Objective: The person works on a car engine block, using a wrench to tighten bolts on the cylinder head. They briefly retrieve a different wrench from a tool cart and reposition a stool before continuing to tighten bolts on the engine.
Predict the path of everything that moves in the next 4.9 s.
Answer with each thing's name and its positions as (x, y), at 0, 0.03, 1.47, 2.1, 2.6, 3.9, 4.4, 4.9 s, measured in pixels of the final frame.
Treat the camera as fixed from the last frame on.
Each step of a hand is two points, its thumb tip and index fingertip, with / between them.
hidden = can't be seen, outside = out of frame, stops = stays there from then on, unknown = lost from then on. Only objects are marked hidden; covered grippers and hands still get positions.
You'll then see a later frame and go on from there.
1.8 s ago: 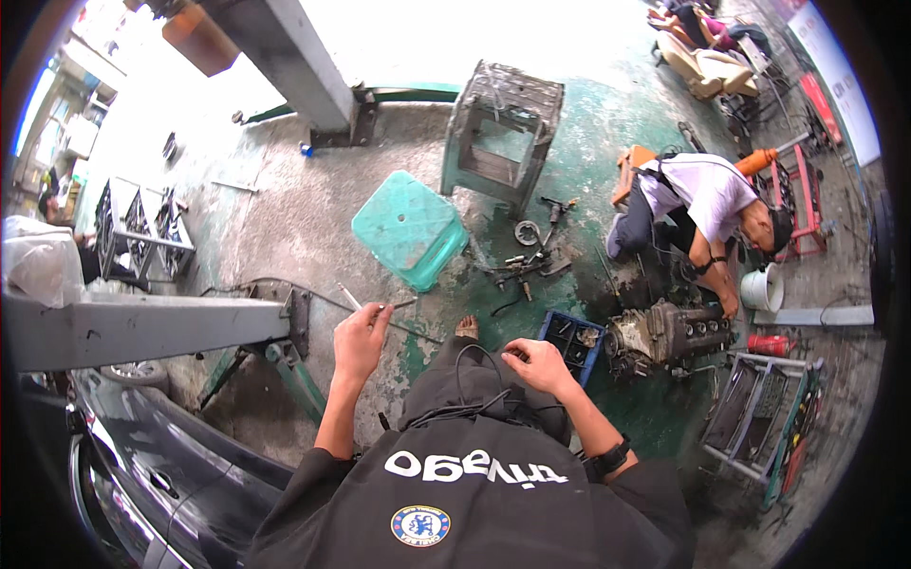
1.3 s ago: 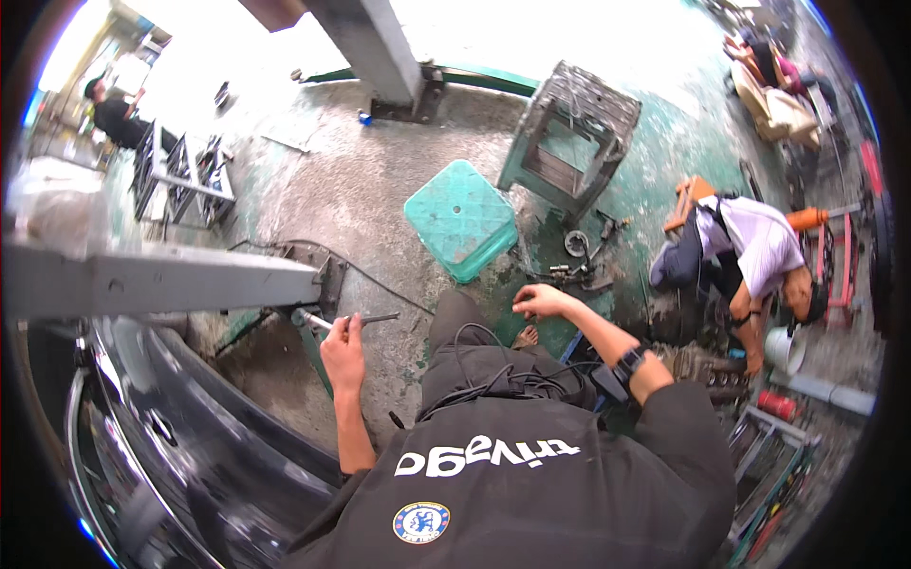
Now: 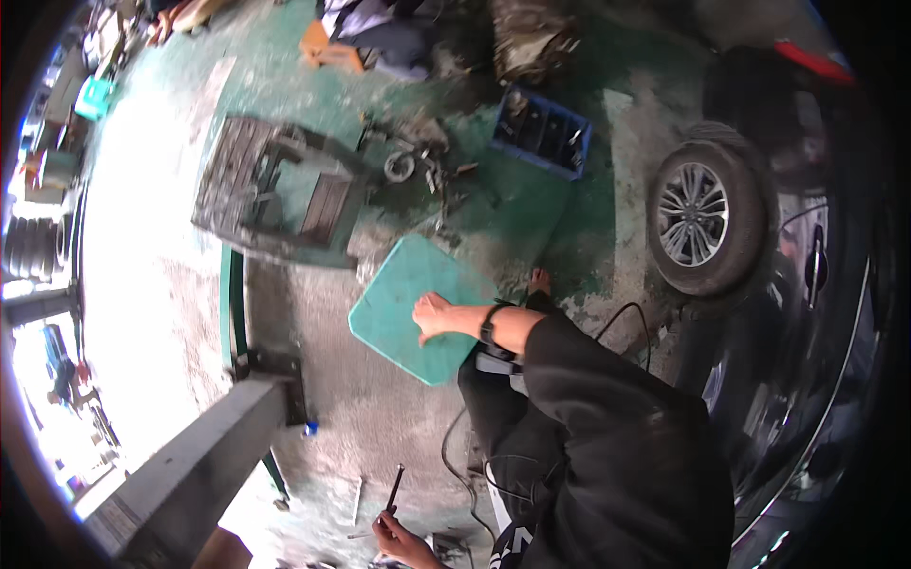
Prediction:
silver combination wrench: (393, 494) (393, 489) (630, 68) (692, 42) (636, 4) outside outside outside
teal plastic stool: (419, 309) (426, 305) (665, 62) (629, 65) (632, 48) (599, 43) stops
white cigarette: hidden hidden (619, 52) (704, 15) hidden (546, 39) (552, 33) (541, 34)
left hand: (387, 516)/(390, 512) (385, 512)/(388, 507) (632, 59)/(623, 74) (701, 26)/(701, 39) outside/(639, 8) (534, 19)/(528, 36) (532, 17)/(529, 30) (527, 16)/(523, 28)
right hand: (426, 347)/(431, 321) (433, 345)/(439, 316) (676, 75)/(678, 66) (641, 71)/(640, 70) (659, 55)/(659, 56) outside outside outside

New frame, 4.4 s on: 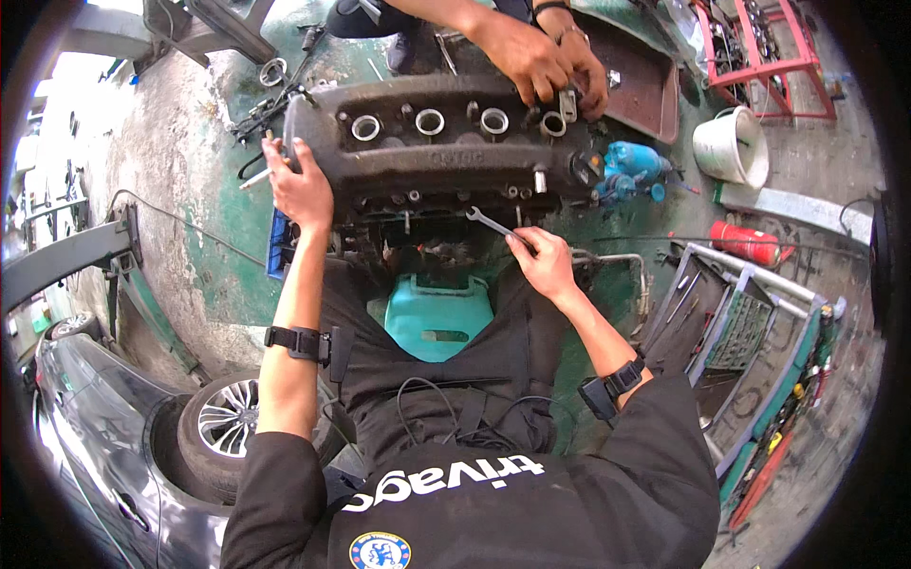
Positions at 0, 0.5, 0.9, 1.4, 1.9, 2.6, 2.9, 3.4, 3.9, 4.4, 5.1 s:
silver combination wrench: (497, 228) (551, 232) (551, 267) (557, 226) (543, 198) (547, 200) (545, 198) (548, 198) (545, 195) (547, 195) (540, 241)
white cigarette: (255, 179) (262, 162) (273, 151) (268, 158) (250, 167) stops
left hand: (299, 141)/(265, 138) (305, 131)/(268, 129) (317, 124)/(280, 122) (316, 126)/(279, 123) (295, 136)/(271, 129) stops
right hand: (510, 238)/(515, 233) (559, 248)/(565, 244) (560, 287)/(570, 281) (568, 239)/(576, 234) (557, 208)/(563, 203) (562, 209)/(569, 207) (559, 211)/(565, 209) (564, 209)/(573, 207) (560, 201)/(576, 202) (563, 205)/(573, 208) (556, 251)/(562, 244)

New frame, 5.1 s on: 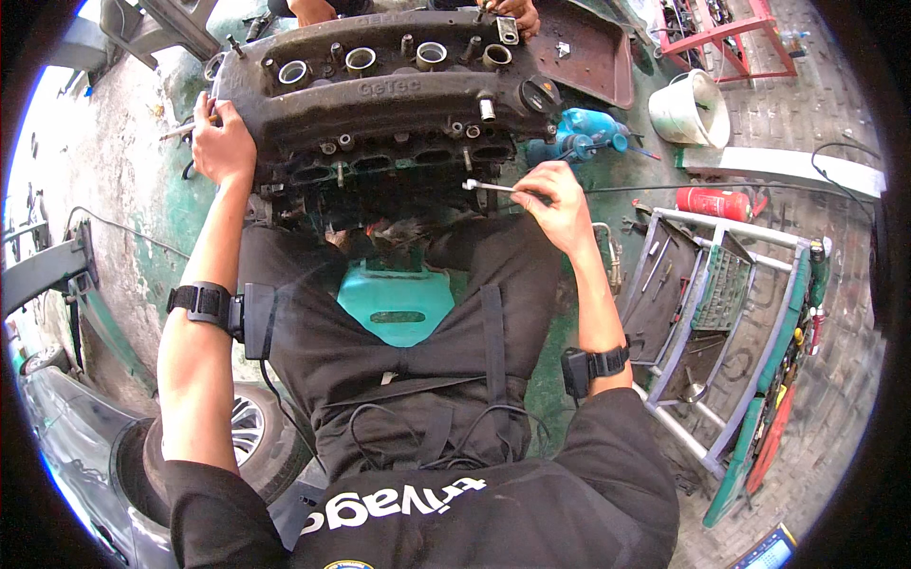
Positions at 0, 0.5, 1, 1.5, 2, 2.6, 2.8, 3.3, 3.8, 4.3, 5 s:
silver combination wrench: (495, 188) (525, 193) (486, 164) (497, 146) (498, 143) (500, 145) (498, 144) (480, 156) (494, 147) (502, 140) (489, 152)
right hand: (515, 198)/(521, 190) (525, 220)/(514, 221) (495, 185)/(495, 175) (510, 159)/(512, 156) (508, 151)/(520, 160) (510, 151)/(522, 168) (508, 151)/(518, 166) (481, 170)/(472, 192) (503, 157)/(518, 182) (512, 142)/(527, 151) (495, 157)/(503, 184)

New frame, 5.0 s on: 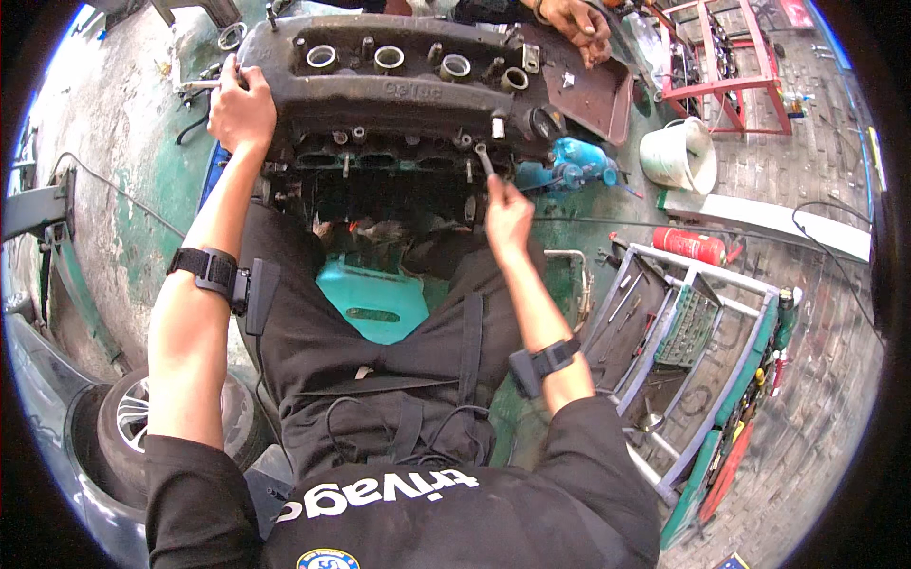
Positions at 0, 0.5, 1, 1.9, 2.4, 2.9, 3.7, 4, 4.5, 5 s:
silver combination wrench: (488, 168) (495, 166) (501, 157) (496, 162) (495, 167) (495, 165) (500, 170) (514, 169) (480, 174) (478, 172)
white cigarette: (201, 84) (203, 83) (206, 86) (218, 81) (228, 83) (229, 86) (212, 88) stops
left hand: (249, 66)/(233, 56) (250, 66)/(232, 56) (250, 67)/(234, 59) (255, 68)/(239, 57) (265, 72)/(247, 65) (267, 73)/(252, 63) (256, 70)/(239, 58) stops
right hand: (493, 174)/(496, 201) (503, 173)/(520, 197) (510, 159)/(527, 173) (503, 163)/(519, 187) (504, 171)/(517, 198) (502, 170)/(513, 188) (503, 175)/(522, 194) (512, 177)/(513, 201) (481, 184)/(471, 207) (475, 187)/(465, 210)

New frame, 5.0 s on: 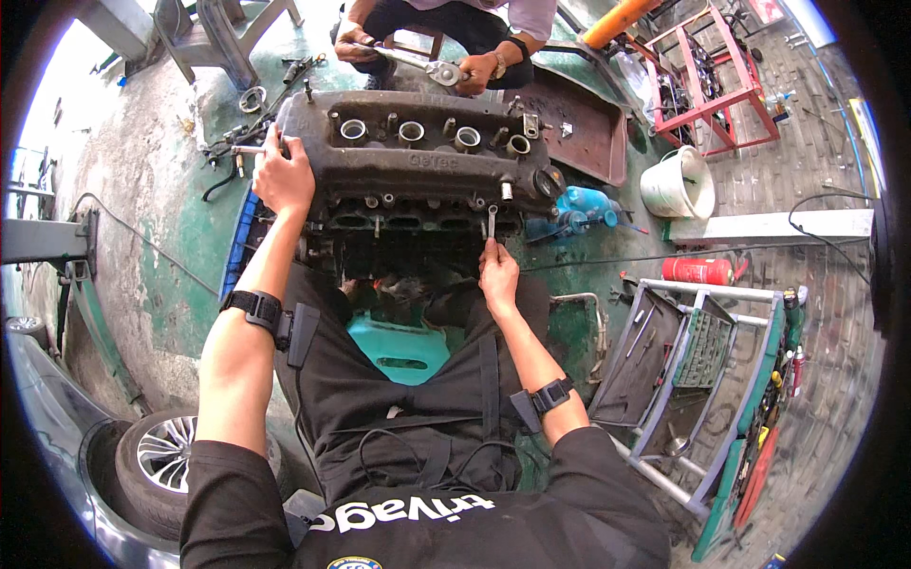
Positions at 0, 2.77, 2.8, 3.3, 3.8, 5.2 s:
silver combination wrench: (491, 228) (512, 216) (513, 215) (511, 227) (499, 227) (492, 228)
right hand: (490, 241)/(482, 262) (522, 224)/(530, 229) (524, 221)/(533, 225) (515, 237)/(511, 259) (503, 237)/(499, 244) (496, 236)/(501, 258)

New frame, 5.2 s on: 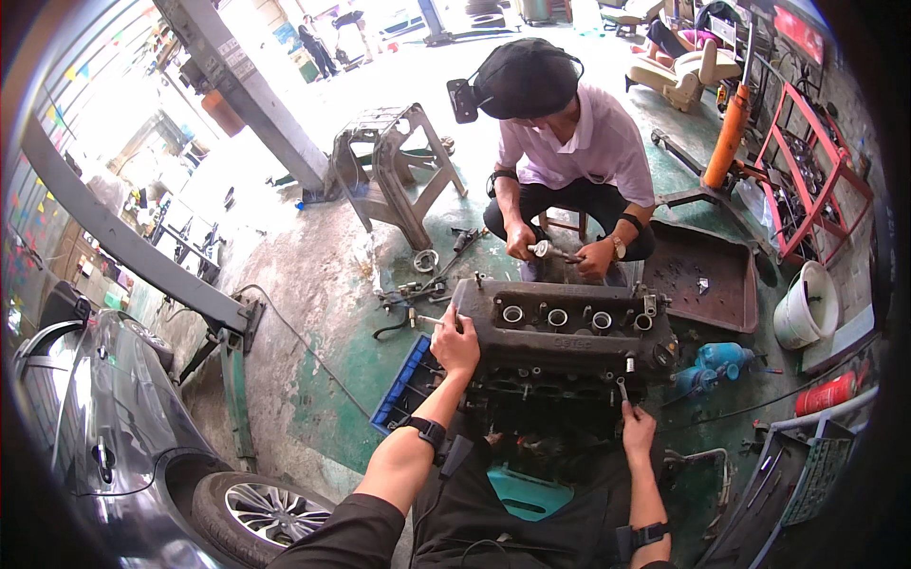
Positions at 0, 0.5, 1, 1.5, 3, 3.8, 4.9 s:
right hand: (626, 402)/(629, 421) (642, 387)/(659, 392) (623, 414)/(620, 427) (617, 408)/(609, 428) (619, 403)/(611, 422) (642, 392)/(654, 400) (626, 404)/(624, 420)

